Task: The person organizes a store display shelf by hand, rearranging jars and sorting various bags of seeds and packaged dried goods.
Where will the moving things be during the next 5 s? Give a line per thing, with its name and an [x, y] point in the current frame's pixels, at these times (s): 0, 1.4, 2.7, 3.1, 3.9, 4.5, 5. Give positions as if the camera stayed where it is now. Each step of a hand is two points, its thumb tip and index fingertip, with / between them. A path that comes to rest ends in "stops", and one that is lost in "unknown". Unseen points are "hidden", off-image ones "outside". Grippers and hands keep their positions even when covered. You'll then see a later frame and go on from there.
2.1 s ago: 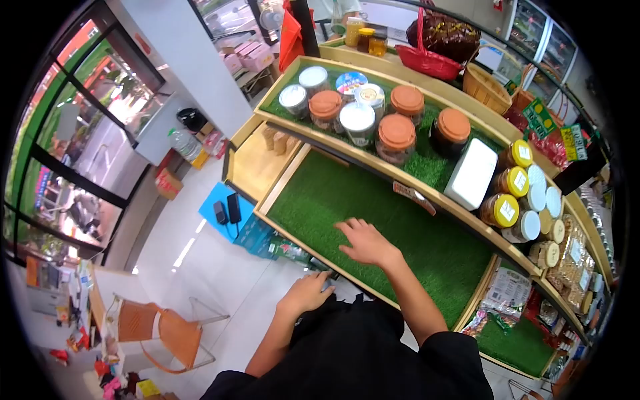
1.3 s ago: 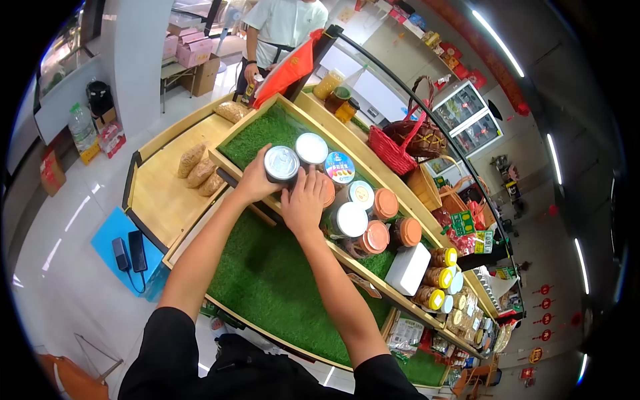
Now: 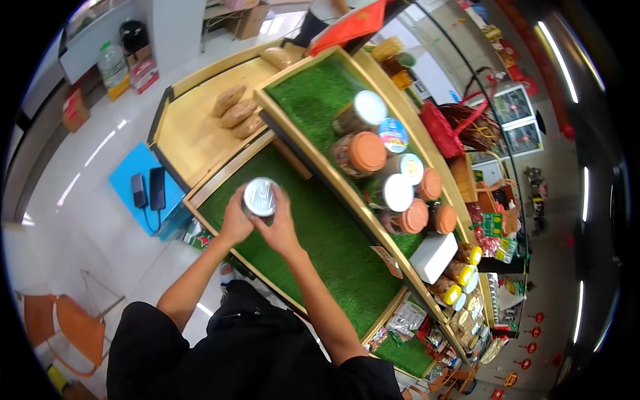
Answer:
clear can with silver lid: [260, 198] [236, 233] stops
left hand: [262, 213]/[251, 186] [219, 274]/[218, 276] [168, 214]/[158, 195] [165, 211]/[157, 191] [171, 247]/[171, 248] [232, 227]/[238, 216] [230, 245]/[245, 218]
right hand: [254, 217]/[274, 184] [294, 301]/[292, 302] [266, 331]/[266, 328] [248, 337]/[248, 335] [265, 318]/[262, 317] [241, 340]/[241, 339] [231, 349]/[227, 348]

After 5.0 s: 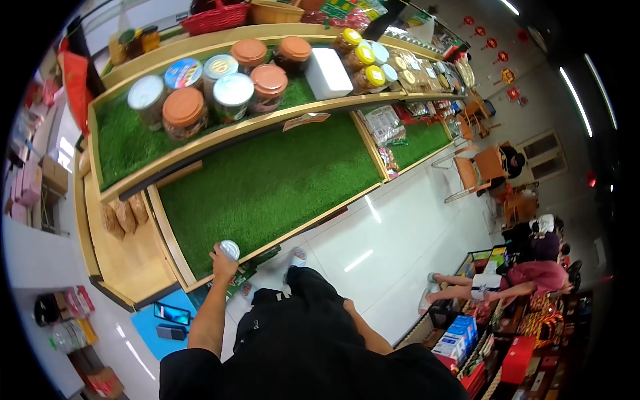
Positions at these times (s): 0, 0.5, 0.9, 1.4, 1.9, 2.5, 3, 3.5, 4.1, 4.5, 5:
clear can with silver lid: [229, 250] [228, 253] [260, 234] [331, 85] [303, 77] [305, 78] [301, 74] [296, 77] [311, 80] [314, 79] [317, 75]
left hand: [236, 264]/[216, 240] [238, 263]/[219, 242] [269, 245]/[251, 222] [359, 99]/[345, 64] [322, 84]/[303, 62] [316, 85]/[302, 57] [313, 78]/[297, 60] [301, 78]/[286, 61] [312, 72]/[299, 60] [319, 72]/[298, 60] [319, 80]/[308, 60]
right hand: [337, 299]/[335, 301] [324, 267]/[324, 267] [288, 244]/[282, 214] [320, 92]/[344, 76] [299, 96]/[318, 80] [344, 242]/[344, 239] [365, 311]/[362, 313] [405, 247]/[401, 249] [405, 253]/[401, 255] [413, 215]/[410, 217] [406, 215]/[403, 217]

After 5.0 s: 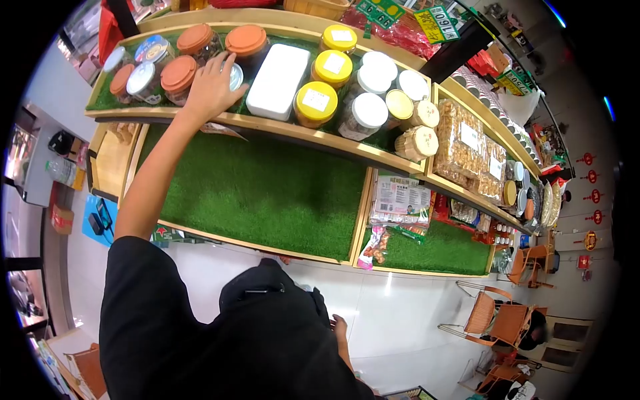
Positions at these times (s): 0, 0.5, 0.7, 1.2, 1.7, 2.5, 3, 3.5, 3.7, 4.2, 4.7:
clear can with silver lid: [234, 78] [204, 78] [212, 78] [232, 77] hidden hidden hidden hidden hidden hidden hidden
left hand: [241, 86]/[231, 57] [239, 80]/[234, 53] [236, 85]/[236, 52] [242, 75]/[243, 50] [479, 208]/[494, 190] [488, 202]/[503, 190] [514, 209]/[520, 200] [511, 251]/[511, 244] [518, 251]/[519, 244] [550, 239]/[544, 234] [547, 218]/[545, 226]
right hand: [336, 316]/[332, 314] [332, 315]/[329, 313] [331, 314]/[328, 312] [330, 330]/[328, 328] [349, 345]/[346, 342] [353, 346]/[350, 345] [474, 294]/[472, 292] [489, 266]/[484, 261] [507, 258]/[505, 253] [550, 234]/[551, 233] [550, 226]/[551, 225]

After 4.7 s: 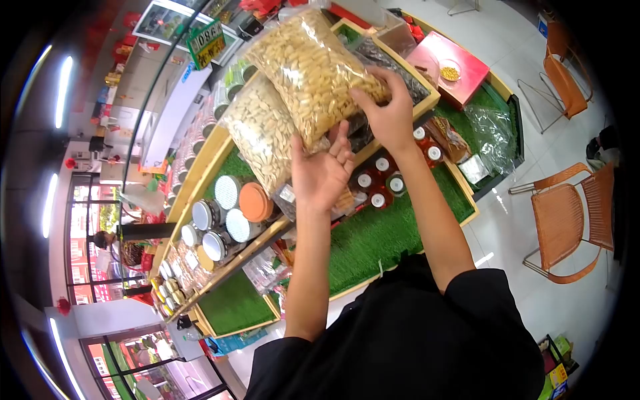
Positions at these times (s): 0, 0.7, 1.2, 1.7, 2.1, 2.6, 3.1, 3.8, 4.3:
bag of yellow seeds: [315, 75] [411, 147] [436, 223] [355, 246] [326, 264] [328, 263] [334, 264] [324, 264] [324, 264]
bag of white seeds: [260, 132] [260, 132] [260, 132] [260, 132] [260, 132] [260, 132] [260, 132] [302, 175] [368, 213]
left hand: [293, 135]/[336, 126] [372, 196]/[369, 169] [389, 274]/[387, 236] [347, 261]/[337, 244] [317, 270]/[311, 264] [324, 273]/[312, 273] [322, 274]/[319, 272] [283, 246]/[307, 227] [354, 240]/[352, 218]
right hand: [356, 90]/[370, 73] [441, 159]/[426, 148] [458, 198]/[438, 188] [366, 240]/[373, 233] [335, 273]/[339, 253] [360, 255]/[361, 255] [389, 189]/[387, 185] [339, 201]/[340, 188] [394, 259]/[386, 233]

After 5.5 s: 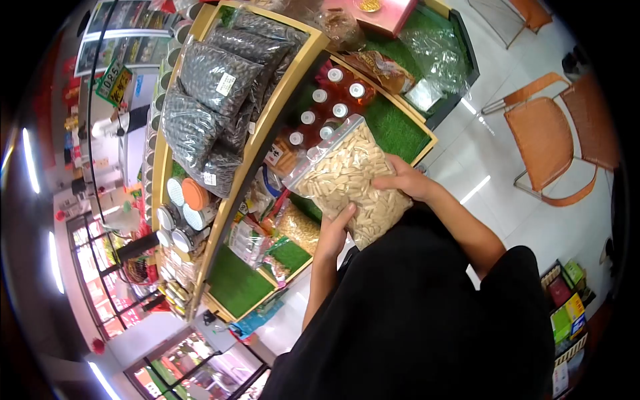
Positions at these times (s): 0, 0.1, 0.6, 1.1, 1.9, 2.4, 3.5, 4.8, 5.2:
bag of white seeds: [350, 182] [355, 173] [347, 193] [337, 211] [309, 206] stops
bag of gray striped seeds: [190, 125] [190, 125] [190, 125] [190, 125] [190, 125] [190, 125] [284, 229] [345, 205] [340, 183]
left hand: [351, 203]/[347, 185] [355, 188]/[355, 178] [337, 204]/[339, 195] [324, 226]/[320, 217] [281, 236]/[286, 233] [209, 238]/[205, 210] [270, 253]/[275, 226] [326, 224]/[319, 214] [344, 224]/[349, 225]
right hand: [373, 181]/[358, 161] [364, 175]/[357, 159] [357, 191]/[351, 174] [333, 213]/[328, 199] [310, 199]/[308, 189] [223, 149]/[207, 127] [281, 193]/[264, 204] [340, 221]/[336, 203] [363, 215]/[361, 209]

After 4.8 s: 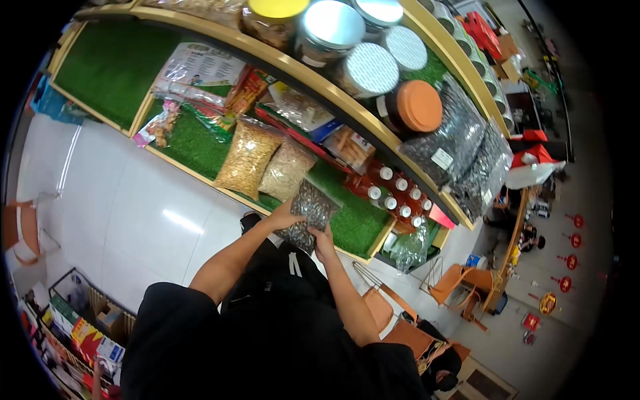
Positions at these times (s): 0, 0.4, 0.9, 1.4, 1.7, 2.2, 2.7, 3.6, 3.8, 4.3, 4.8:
bag of gray striped seeds: [308, 215] [311, 191] stops
labeled bag of black seeds: [447, 140] [447, 140] [447, 140] [447, 140] [447, 140] [447, 136] [448, 147] [393, 198] [374, 207] [335, 236] [345, 219]
left hand: [306, 218]/[300, 195] [275, 212]/[270, 214] [441, 322]/[449, 318] outside outside [386, 177]/[379, 166] [406, 160]/[406, 160] [364, 222]/[370, 192] [344, 232]/[350, 200] [317, 246]/[315, 234] [343, 215]/[332, 200]
right hand: [309, 227]/[317, 212] [317, 244]/[315, 235] [355, 303]/[356, 297] [375, 274]/[375, 265] [427, 228]/[431, 220] [435, 183]/[428, 176] [443, 195]/[436, 192] [374, 218]/[376, 199] [360, 227]/[364, 212] [333, 252]/[340, 235] [345, 226]/[352, 216]

